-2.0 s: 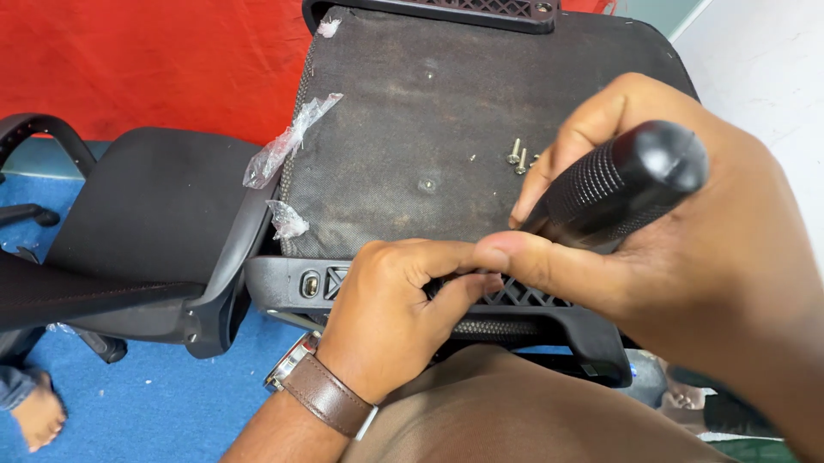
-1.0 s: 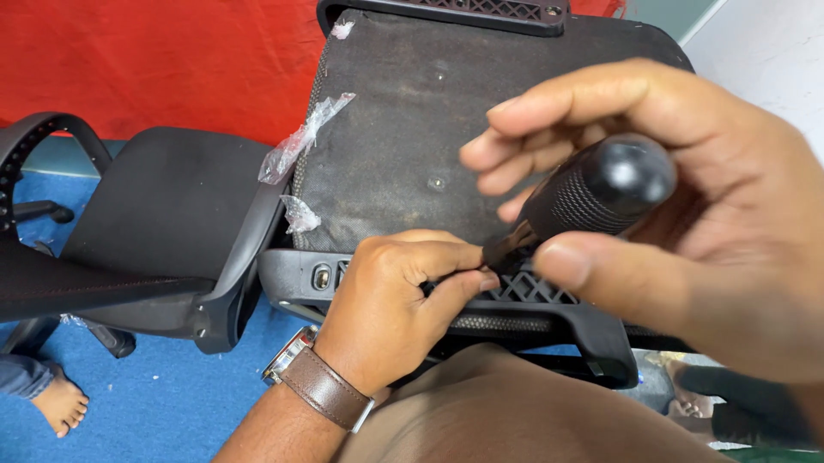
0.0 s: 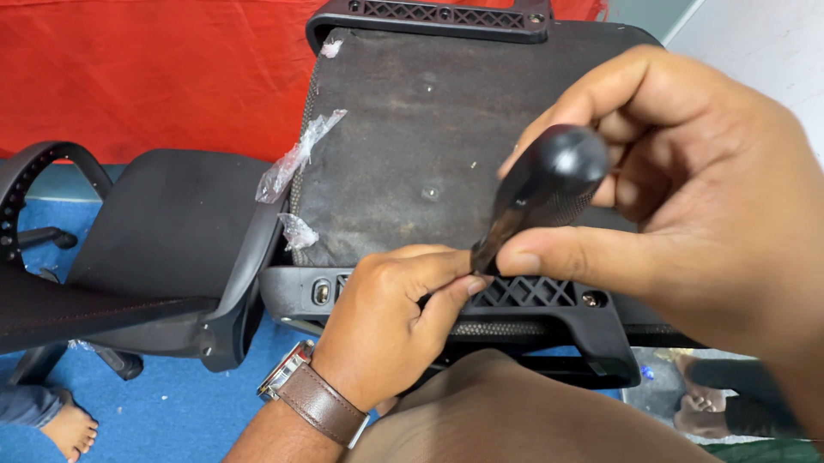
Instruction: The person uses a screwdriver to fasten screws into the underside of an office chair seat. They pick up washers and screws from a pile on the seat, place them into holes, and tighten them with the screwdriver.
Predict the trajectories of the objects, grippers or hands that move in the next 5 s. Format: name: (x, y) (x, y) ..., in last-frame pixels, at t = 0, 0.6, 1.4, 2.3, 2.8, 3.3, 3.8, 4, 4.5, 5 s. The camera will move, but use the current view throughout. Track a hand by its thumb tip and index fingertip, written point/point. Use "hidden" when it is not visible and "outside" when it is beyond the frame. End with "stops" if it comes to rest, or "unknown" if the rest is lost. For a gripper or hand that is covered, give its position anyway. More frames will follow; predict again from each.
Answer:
black-handled screwdriver: (530, 203) (503, 208) (512, 204) (524, 201) (531, 211) (516, 213) (510, 212) (521, 225) (523, 210) (531, 211)
left hand: (475, 284)/(478, 273) (457, 280)/(480, 266) (473, 277)/(472, 281) (490, 289)/(490, 258) (482, 281)/(492, 256) (475, 278)/(485, 262) (474, 279)/(484, 271) (466, 285)/(476, 277) stops
right hand: (520, 253)/(529, 146) (511, 260)/(479, 160) (528, 247)/(494, 130) (487, 265)/(489, 190) (502, 275)/(512, 173) (503, 291)/(478, 147) (525, 276)/(487, 157) (494, 292)/(500, 178) (504, 280)/(482, 160) (522, 295)/(494, 154)

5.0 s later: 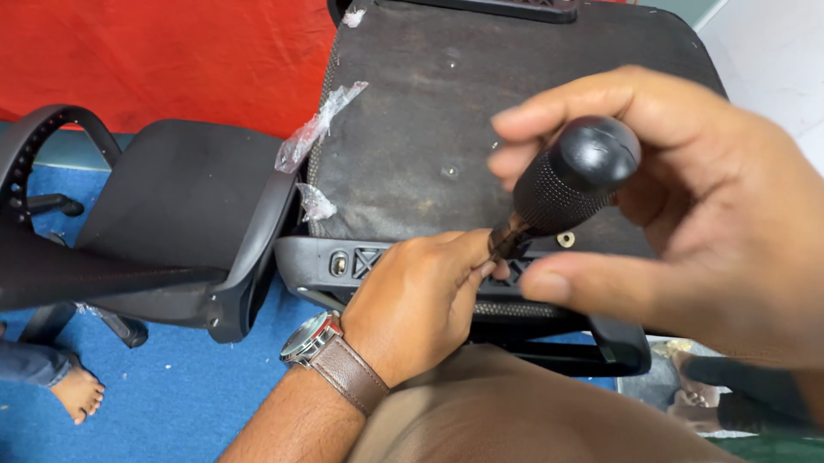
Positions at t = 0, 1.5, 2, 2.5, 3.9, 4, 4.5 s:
black-handled screwdriver: (556, 193) (511, 183) (520, 193) (511, 214) (521, 237) (520, 232) (528, 212)
left hand: (481, 266)/(494, 265) (483, 262)/(489, 252) (479, 267)/(489, 256) (477, 274)/(487, 251) (463, 281)/(483, 259) (466, 287)/(483, 259) (499, 282)/(492, 252)
right hand: (541, 277)/(521, 133) (523, 239)/(502, 133) (523, 237)/(488, 147) (480, 275)/(509, 172) (503, 302)/(504, 207) (498, 305)/(493, 203) (503, 281)/(488, 199)

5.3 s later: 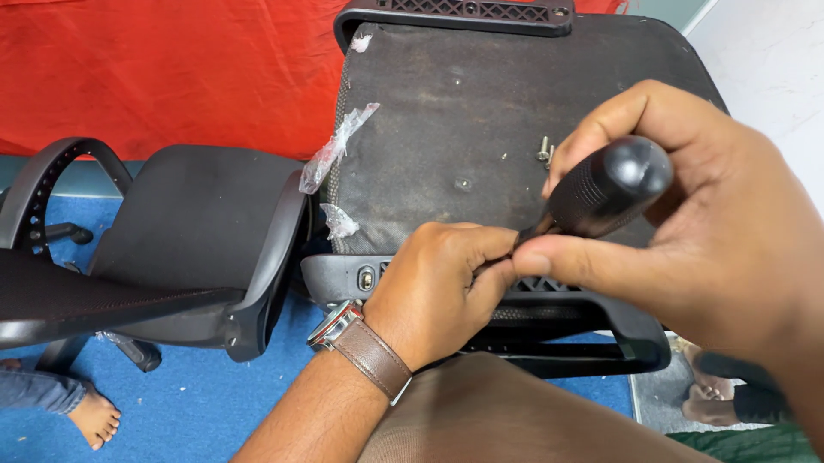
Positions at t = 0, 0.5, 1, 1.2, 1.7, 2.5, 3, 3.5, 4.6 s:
black-handled screwdriver: (587, 201) (579, 200) (576, 202) (565, 199) (589, 198) (581, 197) (580, 201) (576, 194) (580, 188)
left hand: (523, 263)/(509, 265) (516, 270)/(521, 267) (511, 275)/(520, 274) (508, 274)/(511, 274) (538, 287)/(532, 259) (530, 268)/(521, 270) (524, 268)/(517, 271) (520, 268)/(524, 262) (524, 266)/(505, 271)
right hand: (542, 267)/(559, 172) (538, 253)/(552, 146) (547, 255)/(553, 148) (567, 244)/(547, 143) (535, 245)/(559, 188) (558, 253)/(560, 142) (551, 261)/(558, 162) (555, 248)/(577, 151) (580, 222)/(558, 133)

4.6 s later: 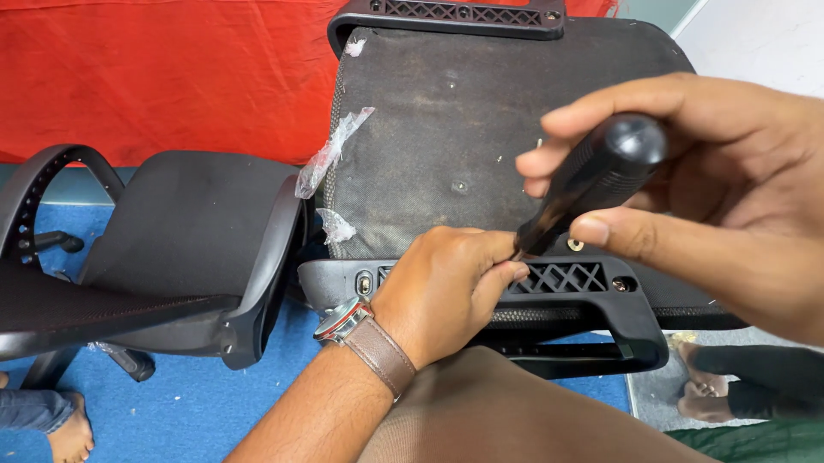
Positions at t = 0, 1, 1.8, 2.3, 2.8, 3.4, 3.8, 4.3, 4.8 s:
black-handled screwdriver: (582, 186) (593, 181) (583, 183) (574, 172) (565, 201) (561, 187) (545, 204) (556, 202) (561, 184)
left hand: (525, 266)/(505, 271) (520, 271)/(519, 263) (521, 267)/(521, 260) (513, 268)/(521, 257) (503, 277)/(510, 269) (518, 275)/(509, 270) (507, 275)/(519, 260) (501, 273)/(506, 264) (512, 268)/(513, 261)
right hand: (583, 221)/(559, 132) (548, 191)/(560, 156) (570, 229)/(571, 121) (531, 214)/(575, 135) (547, 256)/(552, 172) (514, 241)/(532, 153) (556, 259)/(526, 152) (551, 265)/(544, 165) (535, 241)/(564, 152)

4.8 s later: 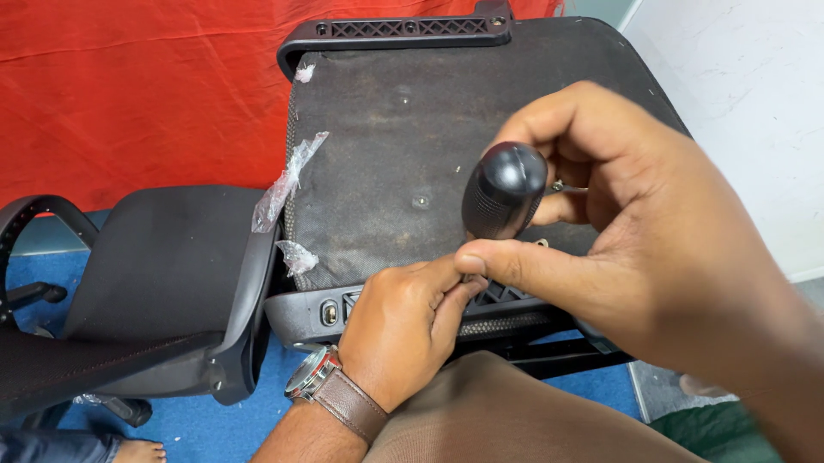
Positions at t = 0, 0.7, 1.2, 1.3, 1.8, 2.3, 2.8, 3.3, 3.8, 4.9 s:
black-handled screwdriver: (497, 206) (522, 188) (526, 189) (525, 189) (527, 199) (516, 204) (519, 202) (505, 212) (499, 219) (513, 237)
left hand: (478, 283)/(479, 275) (444, 307)/(445, 277) (452, 301)/(462, 288) (452, 302)/(462, 287) (475, 300)/(467, 277) (487, 289)/(474, 288) (485, 289)/(481, 282) (486, 288)/(479, 284) (481, 279)/(470, 275) (478, 283)/(482, 275)
right hand: (479, 264)/(496, 173) (526, 228)/(503, 148) (537, 225)/(518, 146) (535, 226)/(515, 147) (496, 237)/(545, 168) (511, 257)/(492, 181) (501, 248)/(466, 161) (506, 252)/(478, 169) (475, 287)/(481, 185) (508, 299)/(478, 181)

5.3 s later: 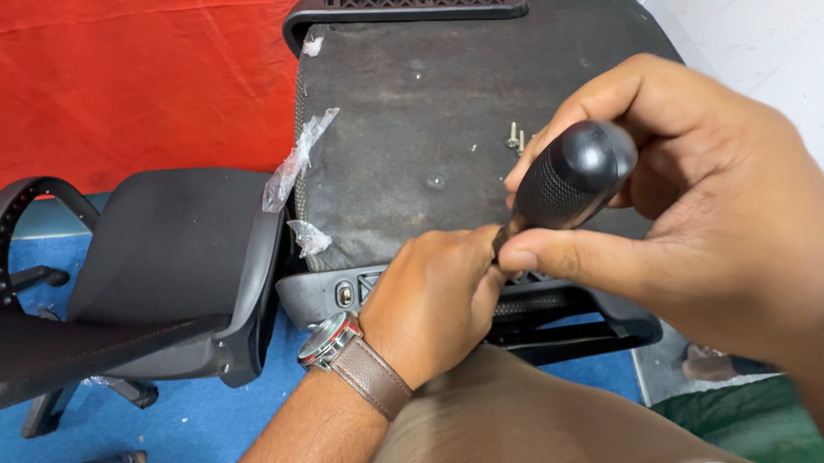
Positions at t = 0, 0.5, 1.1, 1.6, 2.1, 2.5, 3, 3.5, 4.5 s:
black-handled screwdriver: (556, 193) (535, 194) (542, 194) (540, 203) (537, 196) (529, 188) (541, 182) (552, 184) (544, 171)
left hand: (507, 264)/(503, 259) (494, 266)/(511, 260) (499, 264)/(507, 263) (499, 264)/(507, 260) (496, 267)/(476, 278) (501, 269)/(499, 264) (501, 270)/(500, 267) (503, 270)/(507, 261) (519, 256)/(509, 264)
right hand: (517, 256)/(537, 158) (531, 254)/(506, 135) (534, 264)/(522, 151) (523, 282)/(508, 153) (507, 253)/(520, 167) (550, 238)/(513, 126) (547, 241)/(510, 133) (522, 236)/(533, 131) (534, 209)/(525, 114)

